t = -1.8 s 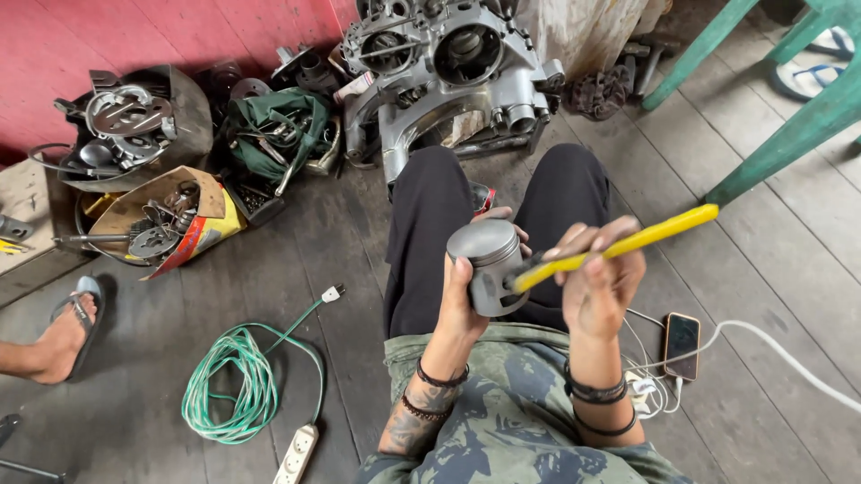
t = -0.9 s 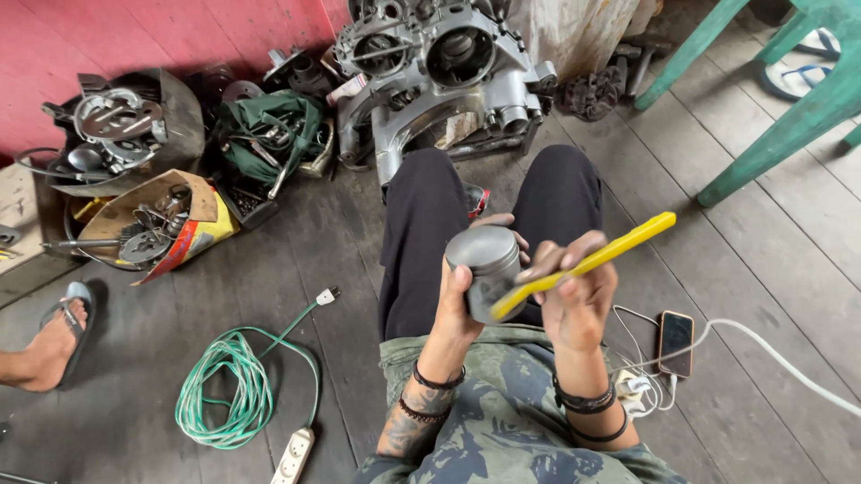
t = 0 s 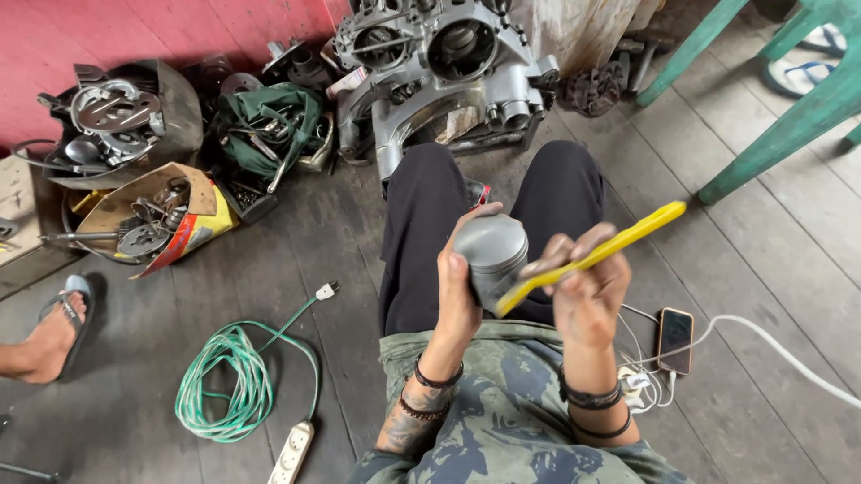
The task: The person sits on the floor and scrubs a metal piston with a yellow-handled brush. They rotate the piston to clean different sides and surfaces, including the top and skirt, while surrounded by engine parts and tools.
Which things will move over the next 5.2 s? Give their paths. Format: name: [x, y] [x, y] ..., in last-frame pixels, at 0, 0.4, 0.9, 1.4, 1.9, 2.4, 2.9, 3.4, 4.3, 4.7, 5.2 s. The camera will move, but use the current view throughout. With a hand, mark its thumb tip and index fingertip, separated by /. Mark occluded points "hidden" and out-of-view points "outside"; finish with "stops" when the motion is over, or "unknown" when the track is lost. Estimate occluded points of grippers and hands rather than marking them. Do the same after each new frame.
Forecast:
grey metal piston: [494, 261] [494, 266] [499, 268] [490, 275] [491, 274] [496, 272] [497, 282] [497, 270] [488, 268] [491, 271] [493, 273]
yellow-handled brush: [591, 258] [624, 239] [629, 246] [603, 265] [614, 265] [630, 250] [629, 245] [613, 268] [616, 275] [633, 260] [638, 252]
left hand: [447, 260]/[498, 207] [454, 270]/[501, 212] [481, 288]/[502, 217] [443, 279]/[480, 209] [447, 284]/[479, 218] [470, 285]/[473, 210] [432, 285]/[505, 218] [447, 275]/[498, 216] [444, 282]/[481, 215] [444, 284]/[483, 217] [451, 289]/[484, 218]
right hand: [572, 278]/[580, 261] [613, 249]/[617, 236] [614, 256]/[619, 243] [589, 278]/[592, 267] [596, 275]/[602, 268] [616, 260]/[618, 248] [616, 259]/[618, 244] [586, 288]/[597, 272] [582, 293]/[597, 279] [608, 274]/[617, 265] [616, 263]/[623, 257]

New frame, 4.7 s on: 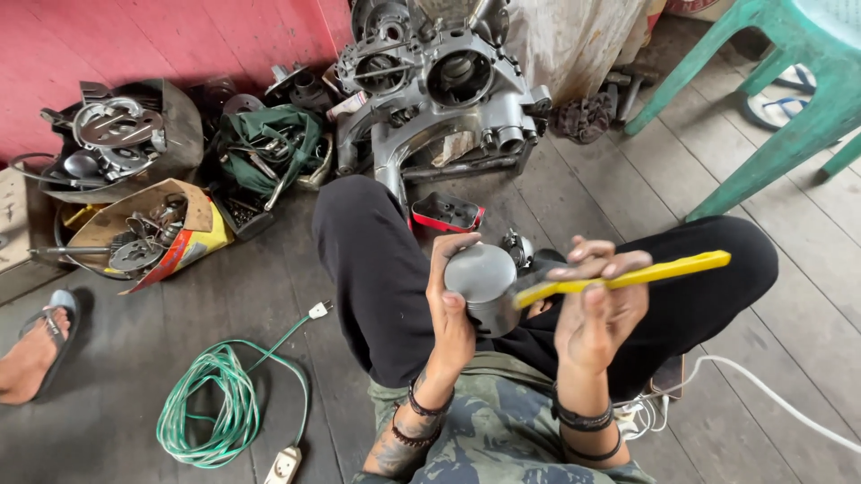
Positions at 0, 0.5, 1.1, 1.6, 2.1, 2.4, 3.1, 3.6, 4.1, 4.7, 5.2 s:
yellow-handled brush: [620, 278] [625, 271] [611, 269] [614, 276] [596, 299] [611, 290] [603, 298] [611, 287] [624, 270] [597, 286] [611, 269]
left hand: [441, 299]/[477, 236] [447, 304]/[479, 237] [425, 294]/[480, 237] [423, 296]/[473, 237] [419, 285]/[469, 231] [413, 284]/[458, 231] [418, 284]/[459, 230] [424, 291]/[458, 233] [427, 294]/[467, 234] [428, 296]/[467, 237] [432, 301]/[464, 239]
right hand: [597, 291]/[606, 284] [604, 281]/[611, 275] [594, 280]/[601, 273] [593, 290]/[599, 280] [568, 326]/[575, 310] [585, 306]/[594, 298] [569, 320]/[580, 309] [577, 306]/[585, 297] [591, 284]/[601, 279] [576, 302]/[581, 294] [591, 283]/[598, 276]

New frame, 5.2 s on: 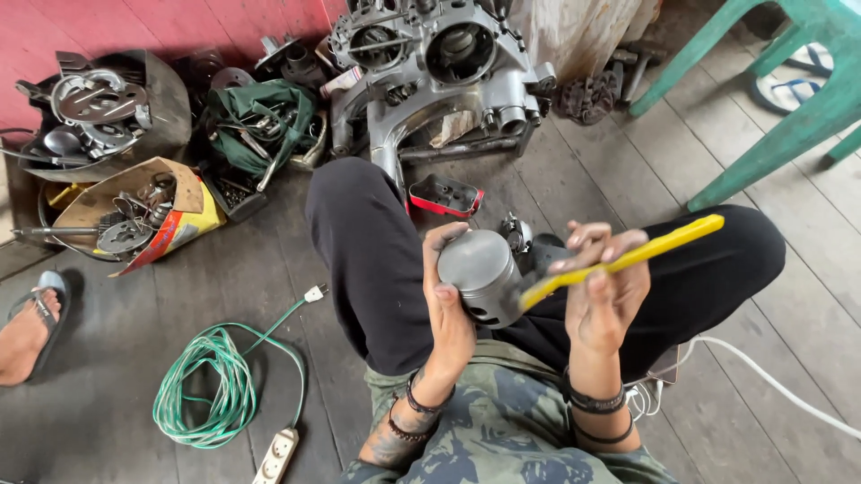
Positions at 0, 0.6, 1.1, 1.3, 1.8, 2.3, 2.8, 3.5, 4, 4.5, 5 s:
grey metal piston: [483, 277] [481, 273] [484, 278] [487, 280] [478, 277] [478, 287] [480, 294] [479, 299] [478, 298] [478, 290] [494, 301]
yellow-handled brush: [620, 262] [591, 282] [596, 272] [622, 250] [603, 269] [588, 278] [584, 293] [600, 244] [585, 267] [570, 287] [609, 260]
left hand: [433, 295]/[466, 227] [436, 289]/[465, 223] [435, 286]/[474, 228] [439, 283]/[473, 228] [421, 284]/[462, 225] [432, 289]/[484, 233] [425, 279]/[496, 237] [420, 267]/[499, 234] [433, 249]/[510, 235] [449, 230]/[520, 239] [458, 257]/[503, 241]
right hand: [599, 276]/[606, 269] [560, 308]/[571, 293] [577, 295]/[579, 279] [603, 265]/[605, 255] [583, 291]/[587, 274] [569, 304]/[572, 290] [556, 323]/[565, 307] [582, 263]/[585, 254] [569, 294]/[569, 278] [542, 319]/[549, 305] [593, 279]/[594, 269]

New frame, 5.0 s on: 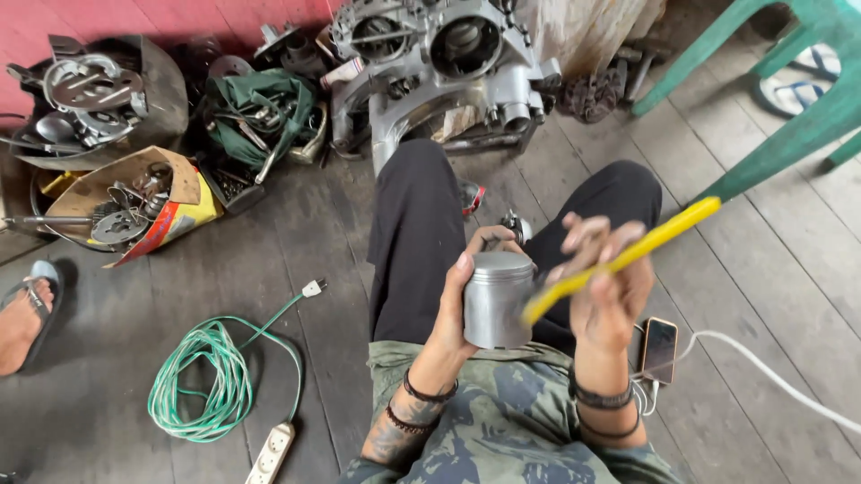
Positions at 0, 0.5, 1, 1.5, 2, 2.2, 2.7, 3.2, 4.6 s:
grey metal piston: [499, 298] [493, 285] [485, 281] [490, 284] [495, 287] [498, 287] [504, 286] [498, 291] [491, 307]
yellow-handled brush: [620, 259] [632, 261] [615, 290] [598, 295] [631, 259] [629, 278] [595, 304] [621, 285] [625, 263]
left hand: [464, 254]/[510, 238] [467, 258]/[489, 224] [468, 263]/[476, 222] [461, 253]/[484, 222] [475, 255]/[489, 230] [484, 255]/[496, 228] [496, 252]/[502, 227] [479, 256]/[515, 230] [458, 264]/[526, 236]
right hand: [604, 279]/[604, 269] [600, 280]/[607, 273] [585, 316]/[589, 300] [556, 325]/[569, 308] [607, 275]/[611, 266] [594, 306]/[601, 288] [536, 335]/[554, 319] [584, 317]/[591, 296] [609, 285]/[608, 273]

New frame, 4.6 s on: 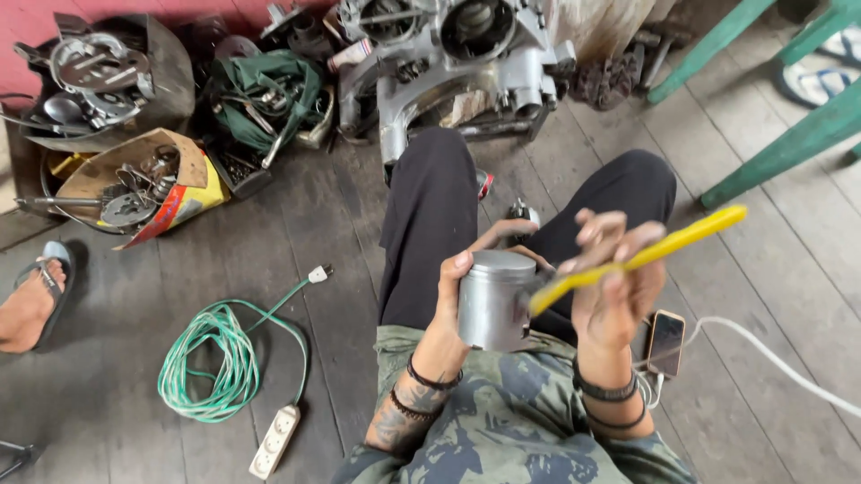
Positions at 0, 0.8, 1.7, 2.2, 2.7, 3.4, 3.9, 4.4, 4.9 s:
grey metal piston: [496, 300] [502, 278] [503, 287] [504, 276] [516, 280] [523, 282] [523, 277] [521, 277] [530, 279]
yellow-handled brush: [636, 258] [640, 262] [669, 252] [643, 268] [647, 292] [694, 265] [679, 286] [692, 286] [696, 285]
left hand: [464, 255]/[534, 227] [474, 277]/[479, 208] [509, 325]/[492, 232] [454, 294]/[485, 206] [486, 294]/[499, 209] [500, 304]/[503, 218] [500, 306]/[503, 217] [492, 305]/[495, 217] [503, 304]/[503, 215]
right hand: [619, 280]/[618, 268] [616, 285]/[618, 268] [645, 271]/[652, 258] [618, 292]/[623, 274] [609, 320]/[624, 302] [666, 276]/[677, 263] [633, 301]/[652, 292] [648, 296]/[668, 285] [655, 295]/[672, 286]

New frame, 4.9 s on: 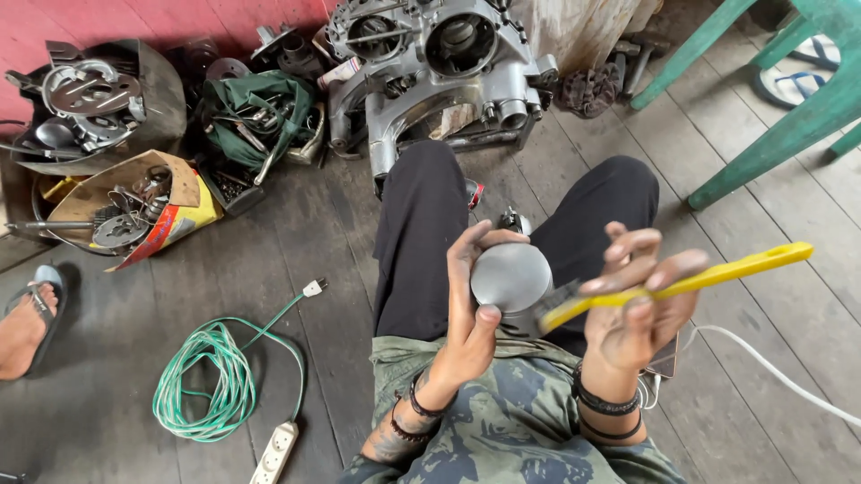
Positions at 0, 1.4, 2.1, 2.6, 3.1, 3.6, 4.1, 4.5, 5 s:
grey metal piston: [514, 286] [513, 288] [514, 283] [510, 286] [516, 302] [517, 305] [498, 310] [493, 311] [492, 314]
yellow-handled brush: [675, 286] [671, 286] [677, 293] [665, 294] [678, 260] [626, 281] [615, 279] [614, 278] [623, 273]
left hand: [488, 312]/[487, 225] [486, 321]/[479, 226] [492, 313]/[483, 225] [483, 317]/[475, 225] [466, 319]/[487, 224] [458, 288]/[503, 220] [464, 300]/[492, 226] [457, 295]/[495, 221] [457, 298]/[501, 224]
right hand: [637, 298]/[653, 288] [642, 310]/[652, 292] [635, 318]/[650, 297] [629, 318]/[645, 299] [660, 277]/[664, 265] [612, 306]/[613, 289] [598, 299]/[602, 285] [598, 298]/[600, 285] [609, 289]/[610, 277]

